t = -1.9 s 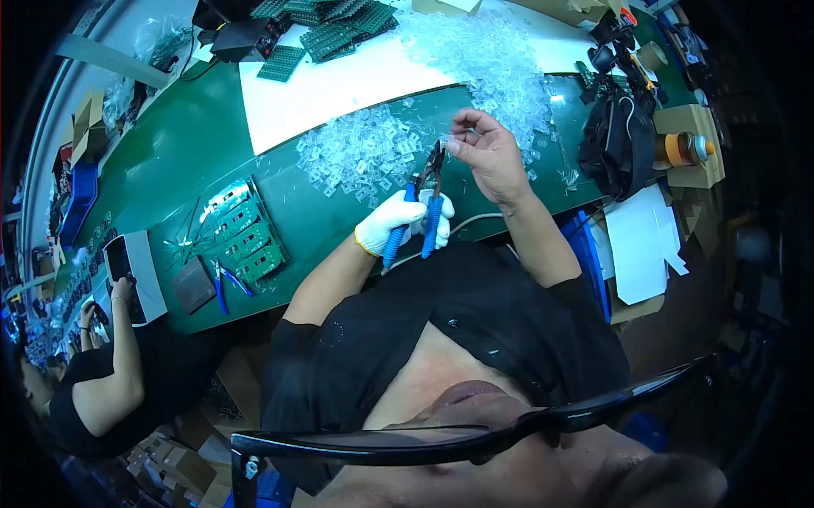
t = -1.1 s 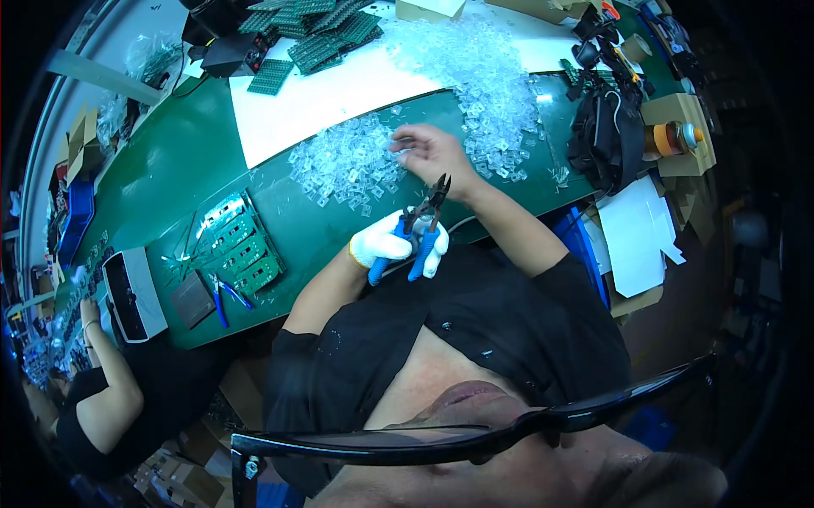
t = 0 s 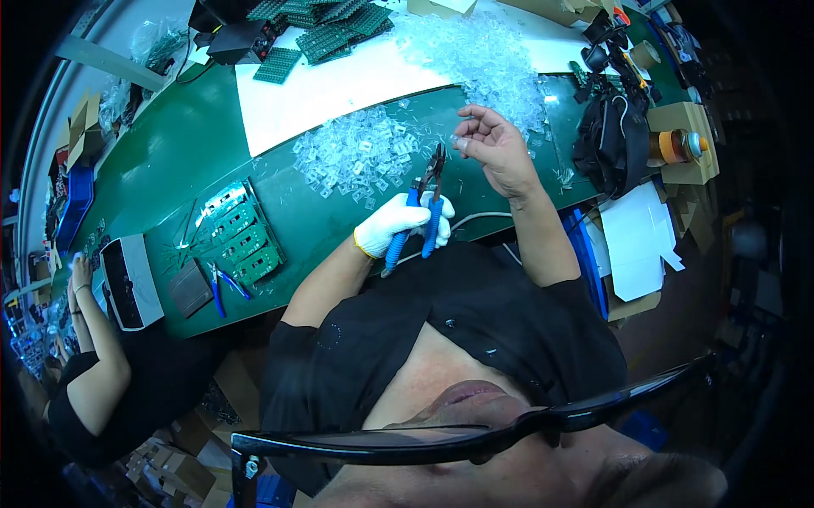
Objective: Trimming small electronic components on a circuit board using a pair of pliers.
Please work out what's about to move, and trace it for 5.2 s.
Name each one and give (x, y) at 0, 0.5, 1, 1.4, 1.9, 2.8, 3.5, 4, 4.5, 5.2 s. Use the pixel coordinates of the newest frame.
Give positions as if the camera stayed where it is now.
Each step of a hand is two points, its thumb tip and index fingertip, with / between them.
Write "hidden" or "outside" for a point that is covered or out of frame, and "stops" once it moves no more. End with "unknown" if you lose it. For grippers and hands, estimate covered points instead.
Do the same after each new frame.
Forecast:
blue-handled cutting pliers: (424, 198) (421, 200) (423, 220) (426, 217) (426, 203) (423, 197) (425, 200) (426, 200) (425, 201) (417, 206)
small clear plastic piece: (454, 140) (452, 149) (404, 148) hidden hidden hidden hidden hidden hidden hidden
small clear plastic piece: hidden hidden hidden hidden (486, 121) (454, 146) (455, 150) (450, 152) (453, 152) (407, 136)
left hand: (425, 214)/(448, 211) (431, 219)/(436, 217) (407, 244)/(445, 242) (412, 242)/(447, 239) (419, 220)/(449, 223) (422, 211)/(448, 213) (426, 214)/(450, 215) (425, 215)/(448, 215) (440, 219)/(441, 219) (403, 228)/(444, 224)
right hand: (460, 144)/(457, 113) (458, 156)/(455, 105) (408, 160)/(399, 142) (481, 114)/(468, 103) (487, 120)/(482, 106) (458, 152)/(457, 116) (462, 151)/(457, 118) (456, 156)/(454, 108) (460, 154)/(465, 100) (404, 144)/(402, 113)

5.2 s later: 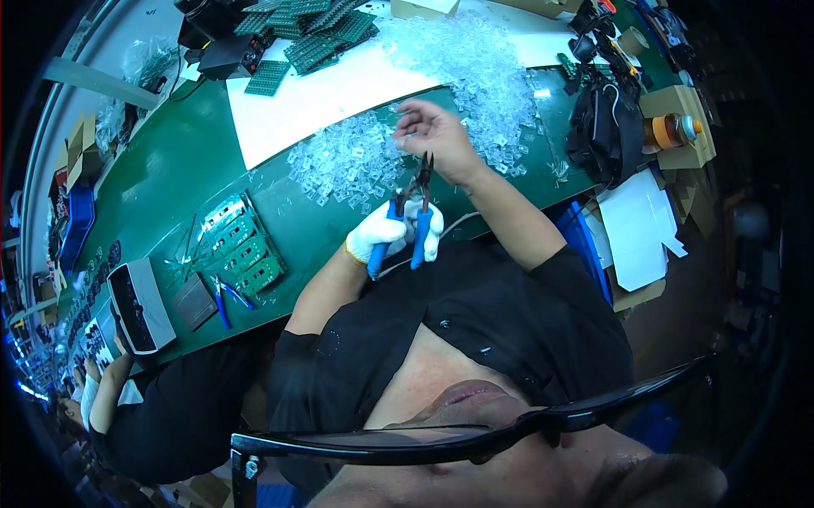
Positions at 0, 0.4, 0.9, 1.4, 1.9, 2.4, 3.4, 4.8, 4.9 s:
blue-handled cutting pliers: (411, 208) (408, 192) (415, 197) (422, 230) (421, 226) (413, 196) (417, 194) (422, 227) (423, 227)
small clear plastic piece: (398, 138) (433, 138) (432, 143) (381, 149) hidden hidden hidden hidden hidden
small clear plastic piece: hidden hidden hidden hidden (445, 120) (440, 121) (432, 151) hidden hidden
left hand: (398, 231)/(439, 224) (410, 205)/(434, 199) (429, 212)/(433, 209) (407, 259)/(442, 251) (411, 254)/(446, 243) (414, 206)/(438, 209) (421, 206)/(441, 207) (411, 257)/(443, 247) (412, 256)/(443, 246)
right hand: (396, 147)/(392, 117) (436, 141)/(434, 95) (435, 146)/(430, 99) (383, 155)/(376, 129) (458, 124)/(442, 115) (449, 125)/(443, 118) (438, 145)/(437, 136) (482, 164)/(476, 149) (482, 167)/(476, 153)

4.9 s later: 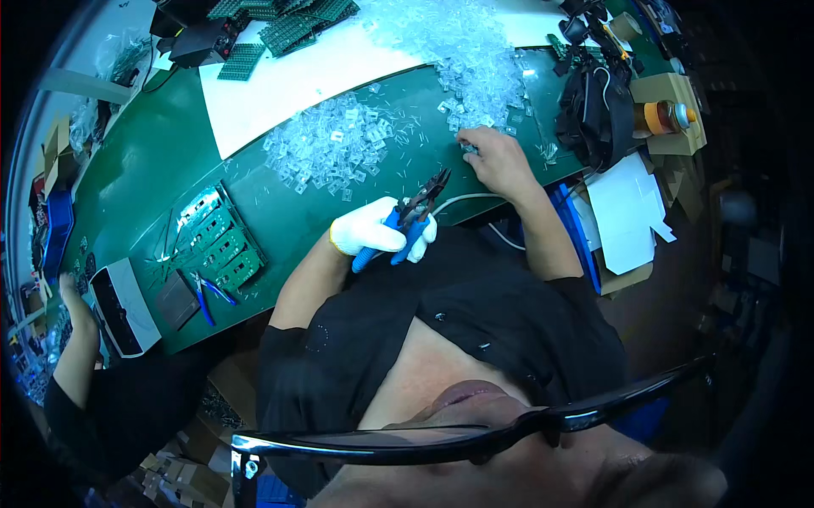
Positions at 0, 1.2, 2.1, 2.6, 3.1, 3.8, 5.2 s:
blue-handled cutting pliers: (408, 215) (396, 194) (407, 194) (391, 190) (395, 189) (395, 202) (394, 202)
small clear plastic piece: (468, 149) (442, 158) (425, 165) (416, 169) (420, 144) stops
left hand: (398, 246)/(429, 233) (398, 200)/(423, 205) (404, 171)/(438, 188) (382, 184)/(419, 192) (391, 211)/(426, 190) (412, 215)/(416, 196) (411, 234)/(409, 189)
right hand: (468, 150)/(462, 136) (440, 164)/(440, 133) (434, 153)/(432, 149) (416, 176)/(413, 164) (426, 145)/(419, 133) stops

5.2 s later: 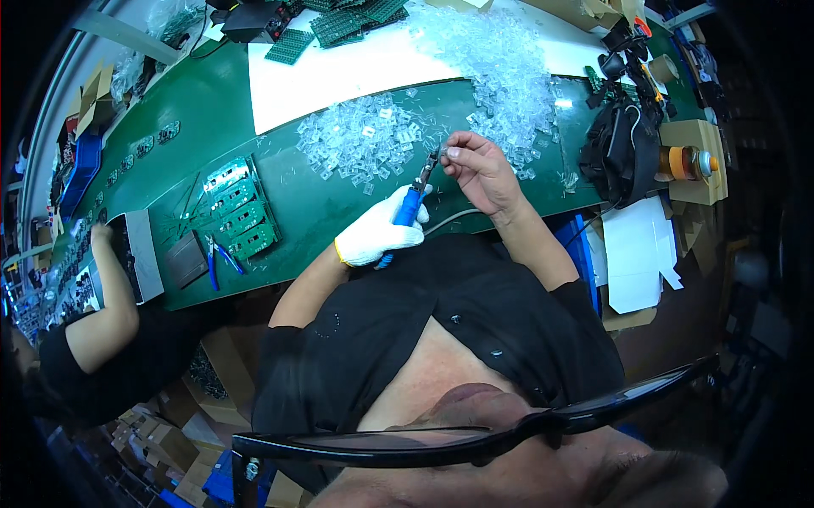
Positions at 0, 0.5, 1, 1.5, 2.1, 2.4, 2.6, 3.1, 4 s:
blue-handled cutting pliers: (411, 202) (402, 185) (414, 186) (418, 184) (421, 181) (418, 185) (418, 191) (417, 192) (412, 190)
small clear plastic piece: hidden hidden hidden hidden hidden hidden hidden (512, 126) (468, 141)
left hand: (421, 235)/(427, 192) (416, 208)/(427, 185) (404, 219)/(445, 197) (414, 223)/(448, 198) (416, 217)/(448, 193) (414, 220)/(448, 196) (412, 222)/(449, 198) (399, 229)/(442, 205) (398, 221)/(440, 198)
right hand: (453, 150)/(449, 141) (457, 144)/(449, 133) (442, 142)/(434, 135) (421, 146)/(418, 137) (422, 144)/(422, 135) (428, 136)/(432, 125) (433, 127)/(436, 113) (510, 132)/(506, 114) (468, 144)/(463, 136)

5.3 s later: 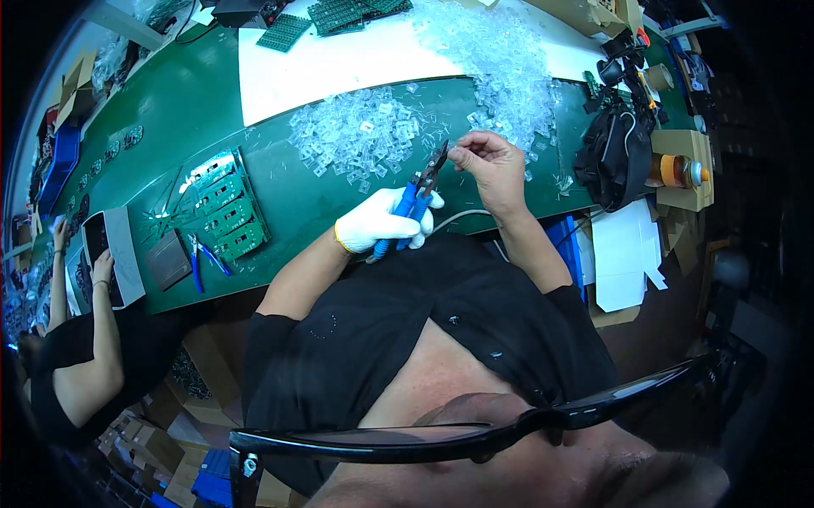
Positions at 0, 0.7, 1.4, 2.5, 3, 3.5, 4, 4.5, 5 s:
blue-handled cutting pliers: (415, 196) (403, 192) (409, 190) (413, 187) (415, 189) (403, 179) (404, 191) (409, 187) (412, 188)
small clear plastic piece: hidden hidden (490, 118) (442, 142) (442, 141) (443, 138) hidden hidden hidden
small clear plastic piece: hidden hidden hidden hidden hidden hidden (471, 119) (470, 129) (443, 145)
left hand: (418, 230)/(435, 204) (387, 231)/(433, 203) (396, 230)/(436, 201) (405, 221)/(438, 196) (416, 220)/(439, 196) (402, 215)/(426, 196) (393, 232)/(431, 202) (401, 223)/(433, 199) (405, 222)/(437, 199)
right hand: (450, 151)/(455, 143) (437, 144)/(425, 121) (484, 124)/(485, 110) (448, 139)/(444, 134) (446, 141)/(444, 136) (443, 137)/(441, 131) (466, 123)/(465, 105) (473, 128)/(471, 118) (447, 150)/(454, 133)

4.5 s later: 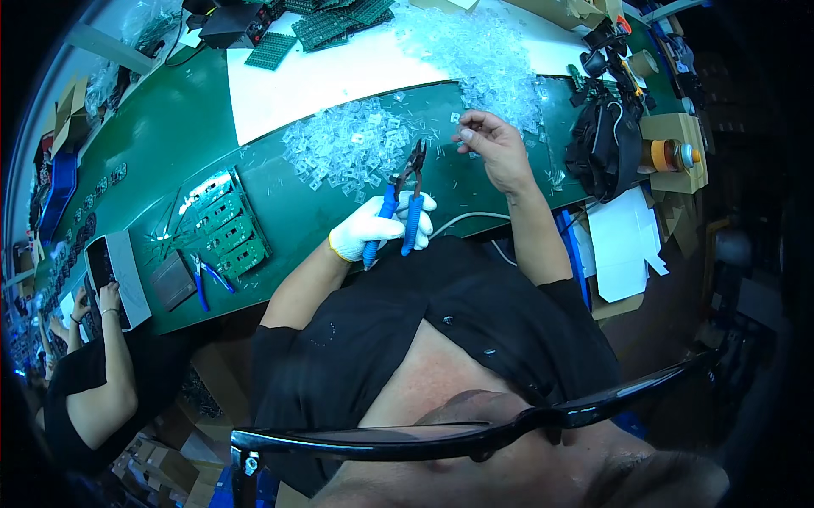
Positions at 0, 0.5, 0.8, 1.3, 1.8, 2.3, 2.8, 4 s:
small clear plastic piece: (459, 132) (434, 150) (430, 152) (431, 153) (417, 137) hidden hidden hidden
small clear plastic piece: hidden hidden hidden hidden hidden (453, 117) (431, 145) (412, 140)
left hand: (398, 229)/(428, 204) (402, 228)/(432, 204) (409, 231)/(433, 205) (417, 227)/(424, 212) (379, 239)/(427, 211) (385, 243)/(430, 217) (397, 222)/(428, 198) (386, 248)/(427, 222)
right hand: (462, 131)/(459, 122) (438, 155)/(443, 137) (433, 158)/(439, 143) (433, 158)/(439, 145) (413, 145)/(414, 132) (457, 121)/(452, 110) (435, 147)/(434, 137) (417, 150)/(410, 129)

